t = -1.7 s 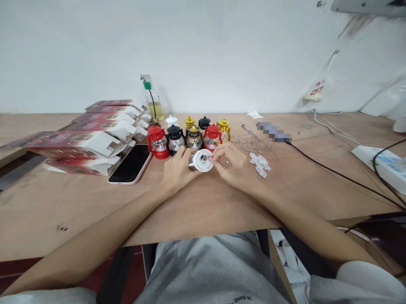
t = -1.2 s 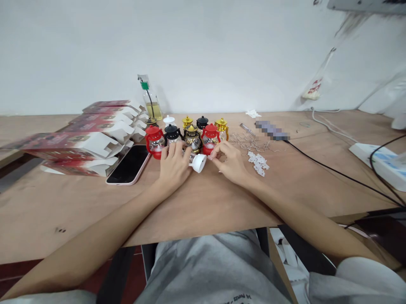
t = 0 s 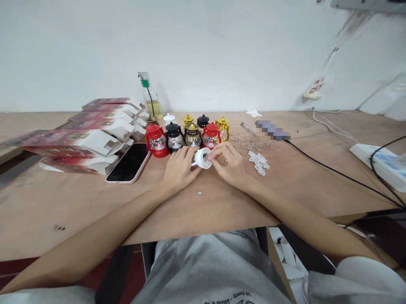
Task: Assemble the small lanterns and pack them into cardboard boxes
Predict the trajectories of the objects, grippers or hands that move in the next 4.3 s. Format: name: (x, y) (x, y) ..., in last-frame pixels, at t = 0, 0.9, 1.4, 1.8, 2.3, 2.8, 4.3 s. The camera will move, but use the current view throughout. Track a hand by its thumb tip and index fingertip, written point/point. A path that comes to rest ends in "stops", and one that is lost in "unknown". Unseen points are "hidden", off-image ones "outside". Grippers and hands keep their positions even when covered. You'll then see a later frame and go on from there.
silver button battery: (199, 193) (199, 193) (199, 193) (200, 194) (206, 168) (204, 155) hidden
silver button battery: hidden (223, 188) (223, 188) (223, 188) (223, 188) (223, 188) (227, 207)
right hand: (213, 155)/(212, 161) (213, 156)/(211, 158) (199, 204)/(201, 193) (198, 200)/(202, 193) (202, 167)/(205, 165) (210, 155)/(207, 156) (235, 234)/(226, 222)

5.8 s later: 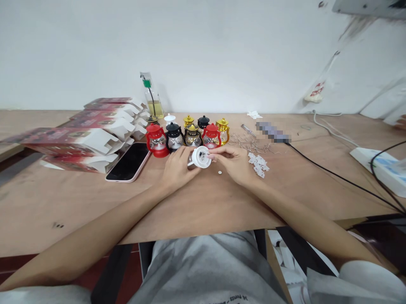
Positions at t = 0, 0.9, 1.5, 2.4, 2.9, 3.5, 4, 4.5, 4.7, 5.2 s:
small white lantern: (200, 157) (200, 159) (199, 156) (200, 158) (202, 161) (202, 161) (203, 164) (203, 165) stops
silver button battery: (220, 172) (220, 172) (219, 175) (207, 155) (207, 157) (205, 160) hidden hidden hidden hidden
left hand: (201, 165)/(198, 152) (202, 166)/(199, 152) (198, 164)/(196, 151) (201, 166)/(199, 153) (203, 168)/(201, 155) (204, 168)/(202, 155) (205, 170)/(203, 157) stops
right hand: (209, 155)/(208, 153) (207, 156)/(210, 159) (219, 208)/(215, 183) (209, 154)/(208, 153) (206, 154)/(214, 150) (204, 157)/(213, 155) (203, 166)/(207, 155) (209, 165)/(207, 155) stops

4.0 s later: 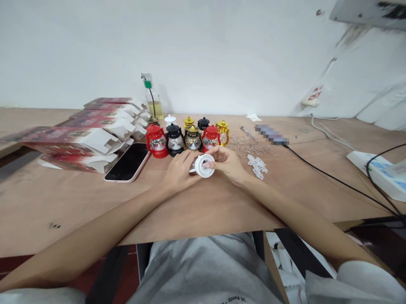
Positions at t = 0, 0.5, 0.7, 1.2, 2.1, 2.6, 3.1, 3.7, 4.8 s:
white plastic battery cover: hidden hidden hidden hidden hidden hidden (247, 167) (245, 170) (207, 164)
right hand: (203, 167)/(207, 156) (209, 166)/(207, 157) (208, 169)/(206, 157) (208, 167)/(206, 159) (247, 163)/(247, 154) (245, 165)/(249, 158) (246, 166)/(245, 161) (249, 175)/(242, 167) (209, 169)/(206, 165)

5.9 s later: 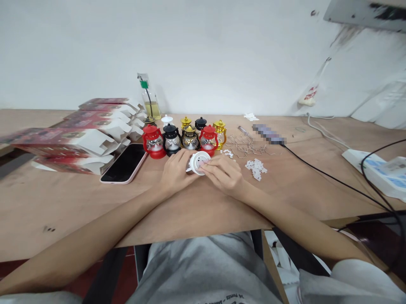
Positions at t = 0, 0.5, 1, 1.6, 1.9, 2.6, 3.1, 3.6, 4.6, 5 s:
small white lantern: (199, 163) (199, 163) (198, 162) (202, 167) (200, 162) (198, 160) (229, 146) (252, 137) (236, 149) (236, 151)
left hand: (203, 169)/(198, 157) (202, 169)/(198, 158) (202, 168)/(197, 156) (203, 171)/(200, 154) (200, 164)/(194, 145) (194, 164)/(189, 152) (222, 168)/(219, 154) (223, 154)/(225, 153) (220, 157)/(218, 155) (214, 159)/(215, 157)
right hand: (203, 168)/(201, 170) (203, 169)/(201, 172) (205, 166)/(203, 168) (200, 171)/(201, 156) (195, 178)/(207, 157) (204, 166)/(213, 155) (219, 156)/(236, 138) (241, 146)/(253, 132) (230, 159)/(239, 140) (229, 162)/(239, 141)

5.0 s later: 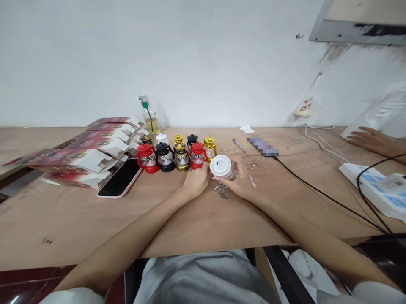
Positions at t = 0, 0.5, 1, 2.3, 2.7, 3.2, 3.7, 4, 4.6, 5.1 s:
small white lantern: (223, 168) (210, 181) (213, 181) (211, 188) (211, 188) (211, 188) (211, 187) (211, 188) (210, 192) (210, 193)
left hand: (206, 174)/(207, 171) (172, 160)/(170, 164) (189, 171)/(188, 166) (197, 180)/(192, 175) (198, 182)/(192, 177) (198, 181)/(190, 177) (200, 182)/(193, 180) (200, 184)/(193, 178) (201, 186)/(193, 180) (200, 189)/(193, 182)
right hand: (216, 178)/(225, 159) (206, 193)/(213, 172) (208, 193)/(214, 171) (215, 198)/(209, 179) (215, 198)/(209, 179) (214, 198)/(208, 179) (214, 198)/(209, 178) (214, 198)/(209, 179) (212, 203)/(206, 182) (214, 204)/(206, 184)

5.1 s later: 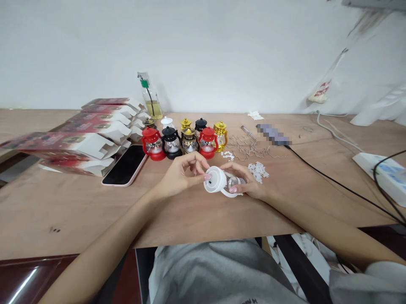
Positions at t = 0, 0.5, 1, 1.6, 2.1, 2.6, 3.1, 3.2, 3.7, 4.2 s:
small white lantern: (223, 182) (224, 184) (224, 183) (226, 175) (226, 174) (224, 174) (222, 177) (222, 177) (222, 178) (221, 184)
left hand: (216, 178)/(206, 171) (217, 182)/(209, 172) (214, 180)/(210, 179) (209, 164)/(207, 163) (207, 171)/(208, 172) (203, 170)/(206, 172) (207, 173)/(205, 176) (205, 173)/(206, 176) (202, 172)/(205, 177) (214, 181)/(206, 173)
right hand: (229, 193)/(218, 172) (229, 199)/(217, 171) (232, 199)/(219, 169) (225, 195)/(227, 159) (224, 188)/(229, 163) (222, 186)/(225, 162) (222, 193)/(220, 162) (222, 193)/(220, 161) (222, 194)/(218, 163) (222, 200)/(217, 168)

